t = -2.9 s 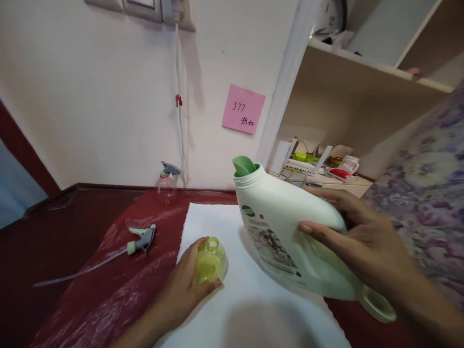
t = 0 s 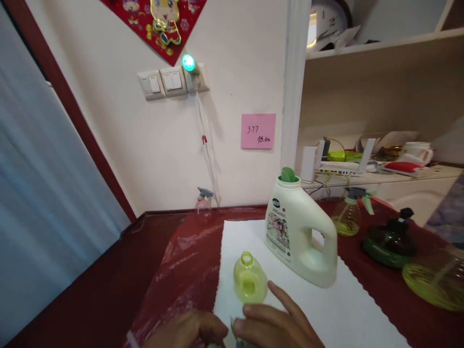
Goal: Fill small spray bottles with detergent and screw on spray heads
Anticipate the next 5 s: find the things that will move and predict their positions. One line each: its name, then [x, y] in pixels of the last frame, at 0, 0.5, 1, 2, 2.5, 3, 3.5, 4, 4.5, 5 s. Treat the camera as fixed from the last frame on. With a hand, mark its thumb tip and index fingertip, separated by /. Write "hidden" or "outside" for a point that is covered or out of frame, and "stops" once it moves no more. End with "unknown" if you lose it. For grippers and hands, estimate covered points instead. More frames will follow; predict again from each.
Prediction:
small yellow bottle: [249, 279] [249, 279] [249, 279] [259, 274] [260, 275] [260, 277] [260, 277] [260, 278] [256, 285] [253, 287]
gray and green spray head with tube: hidden hidden [334, 249] [253, 243] [251, 248] [250, 249] [250, 249] [251, 249] [246, 251] [246, 252]

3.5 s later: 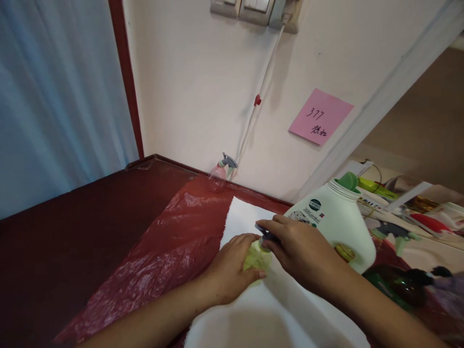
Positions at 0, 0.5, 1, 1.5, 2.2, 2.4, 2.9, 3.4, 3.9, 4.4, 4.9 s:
small yellow bottle: [257, 259] [257, 260] [257, 266] [256, 268] [256, 267] [256, 267] [256, 267] [256, 269] [253, 261] stops
gray and green spray head with tube: [266, 233] [267, 234] [261, 233] [261, 235] [260, 234] [259, 233] [259, 234] [258, 234] [274, 245] [275, 247] [266, 232]
left hand: [264, 274]/[260, 238] [264, 274]/[259, 238] [270, 249]/[263, 244] [272, 249]/[270, 244] [273, 251]/[268, 243] [274, 252]/[264, 239] [271, 251]/[267, 243] [268, 248]/[267, 245] [243, 245]/[241, 235] [262, 260]/[259, 231] [259, 263]/[260, 238]
right hand: [269, 239]/[257, 230] [269, 241]/[257, 231] [265, 235]/[259, 237] [265, 234]/[259, 238] [265, 234]/[259, 237] [265, 233]/[259, 236] [266, 234]/[259, 238] [265, 234]/[259, 238] [350, 245]/[334, 232] [300, 251]/[275, 235] [279, 234]/[270, 240]

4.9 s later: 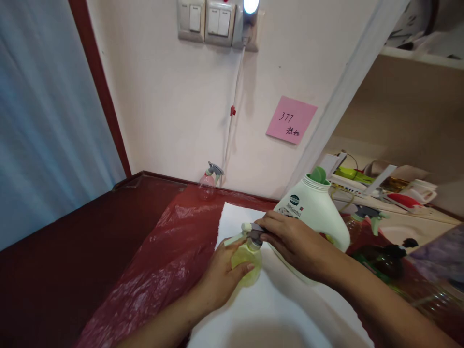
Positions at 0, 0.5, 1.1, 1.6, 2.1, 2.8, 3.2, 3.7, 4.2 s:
gray and green spray head with tube: [254, 233] [253, 232] [251, 232] [250, 232] [249, 231] [245, 230] stops
left hand: [251, 263]/[250, 240] [251, 265]/[248, 240] [253, 265]/[251, 240] [254, 265]/[251, 239] [254, 262]/[251, 241] [266, 245]/[257, 238] [267, 247]/[261, 244] [270, 246]/[258, 239] [264, 245]/[262, 242]

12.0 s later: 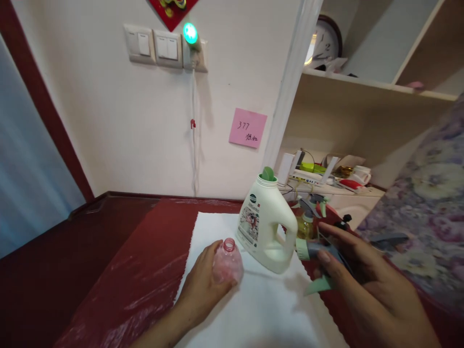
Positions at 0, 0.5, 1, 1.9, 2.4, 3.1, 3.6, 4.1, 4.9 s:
pale green detergent jug: [265, 222] [265, 222] [265, 222] [267, 223] [307, 261] [294, 270] [289, 264] [285, 256] [284, 253]
small pink bottle: [228, 264] [228, 261] [228, 261] [221, 257] stops
gray and green spray head with tube: [320, 256] [324, 307] [317, 311] stops
left hand: [229, 279]/[223, 243] [232, 273]/[223, 239] [233, 270]/[221, 239] [221, 270]/[214, 239] [222, 270]/[216, 239] [223, 273]/[216, 240] [223, 275]/[217, 242] stops
right hand: [324, 251]/[320, 227] [315, 288]/[310, 281] [316, 284]/[312, 267] [279, 214]/[290, 205] [311, 245]/[309, 215] [299, 274]/[283, 238] [293, 268]/[278, 235] [292, 267]/[273, 235] [296, 260]/[277, 239]

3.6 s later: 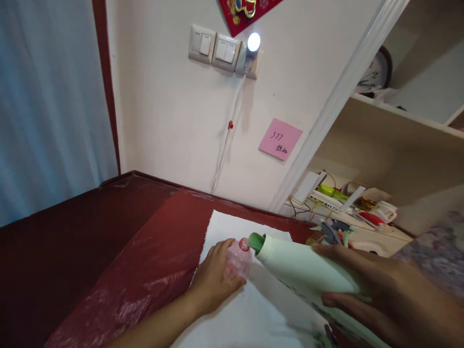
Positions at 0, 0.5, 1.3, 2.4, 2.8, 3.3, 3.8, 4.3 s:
pale green detergent jug: [319, 283] [316, 274] [316, 270] stops
right hand: [326, 288]/[311, 251] [326, 287]/[307, 250] [333, 281]/[311, 255] [335, 279]/[312, 248] [337, 281]/[312, 250] [337, 280]/[312, 252] [336, 281]/[311, 253] [341, 281]/[311, 251]

